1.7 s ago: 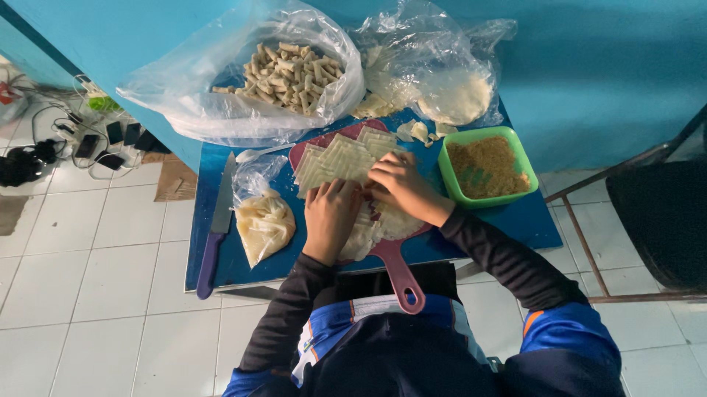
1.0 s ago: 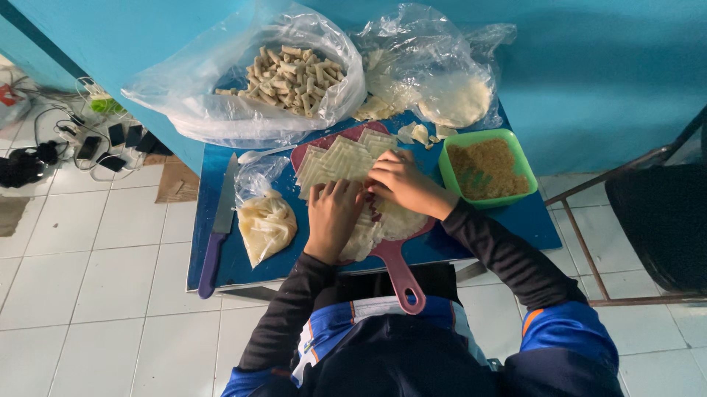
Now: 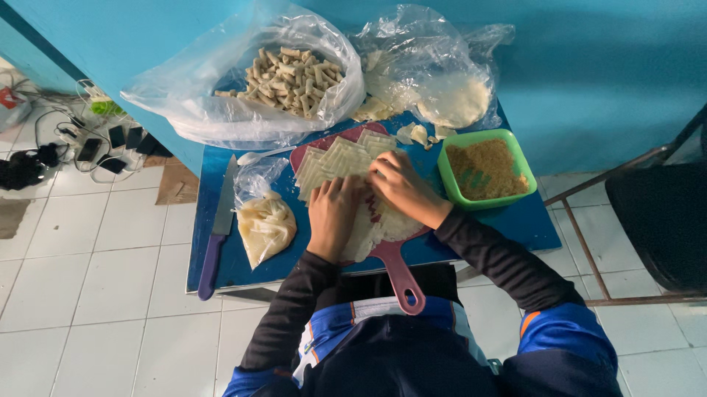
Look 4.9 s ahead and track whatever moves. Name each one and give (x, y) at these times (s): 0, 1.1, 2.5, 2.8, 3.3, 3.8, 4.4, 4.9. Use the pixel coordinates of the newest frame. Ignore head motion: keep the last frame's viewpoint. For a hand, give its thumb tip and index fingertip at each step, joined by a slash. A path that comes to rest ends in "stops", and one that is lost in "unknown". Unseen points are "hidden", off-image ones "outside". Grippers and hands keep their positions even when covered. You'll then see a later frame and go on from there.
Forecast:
small pale spring roll wrapper: (363, 182) (358, 179) (364, 161) (339, 50) hidden hidden hidden hidden
left hand: (359, 191)/(355, 180) (351, 197)/(350, 183) (349, 200)/(352, 188) (349, 200)/(351, 184) (346, 201)/(350, 183) (344, 192)/(337, 183) (355, 193)/(337, 186) (362, 196)/(340, 187)
right hand: (375, 185)/(372, 178) (365, 181)/(361, 173) (371, 164)/(366, 161) (408, 84)/(408, 52) (471, 189)/(464, 180) (466, 189)/(465, 183) (391, 164)/(397, 164) (370, 188)/(368, 181)

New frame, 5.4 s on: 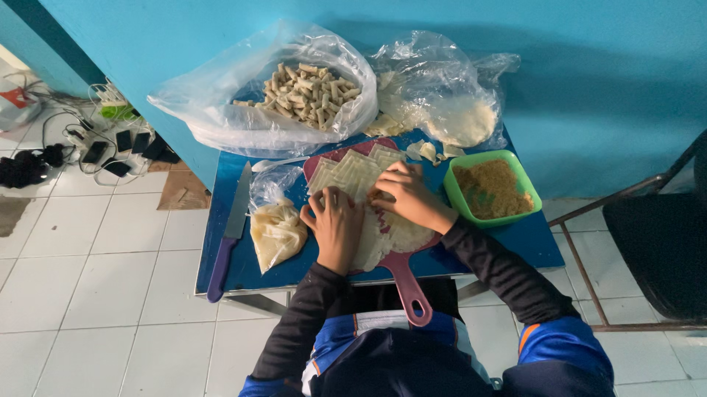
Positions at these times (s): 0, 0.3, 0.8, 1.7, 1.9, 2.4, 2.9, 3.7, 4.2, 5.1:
small pale spring roll wrapper: (363, 200) (363, 197) (369, 191) (372, 186) (374, 189) (372, 193) (375, 194) (368, 193) stops
left hand: (359, 207)/(348, 201) (357, 204)/(347, 197) (367, 201)/(357, 196) (369, 203)/(369, 192) (370, 205)/(369, 189) (369, 206)/(367, 194) (370, 207)/(367, 200) (363, 198)/(357, 192) stops
right hand: (372, 206)/(373, 196) (372, 196)/(377, 191) (379, 193)/(377, 187) (381, 191)/(383, 183) (377, 190)/(376, 182) (382, 202)/(375, 194) (384, 200)/(379, 194) (375, 198)/(372, 190) stops

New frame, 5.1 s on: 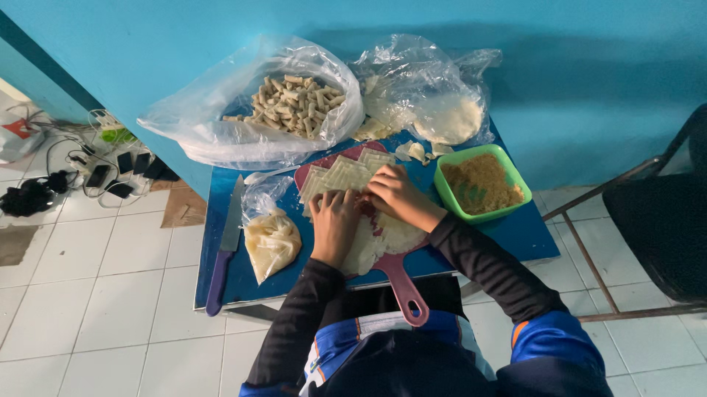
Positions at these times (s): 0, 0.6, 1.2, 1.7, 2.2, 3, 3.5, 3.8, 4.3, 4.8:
small pale spring roll wrapper: (361, 192) (359, 191) (358, 189) (356, 185) (353, 183) (354, 183) (351, 182) (361, 176) hidden hidden
left hand: (361, 204)/(355, 194) (358, 197)/(354, 186) (352, 200)/(351, 190) (353, 198)/(347, 189) (349, 199)/(343, 188) (348, 203)/(349, 190) (343, 200)/(336, 183) (343, 200)/(337, 185) stops
right hand: (370, 201)/(367, 189) (369, 196)/(367, 188) (371, 200)/(366, 188) (362, 191)/(363, 185) (362, 194)/(359, 184) (363, 191)/(358, 185) (354, 187)/(356, 179) (362, 166)/(361, 165) (459, 164)/(468, 174) (455, 201)/(452, 195)

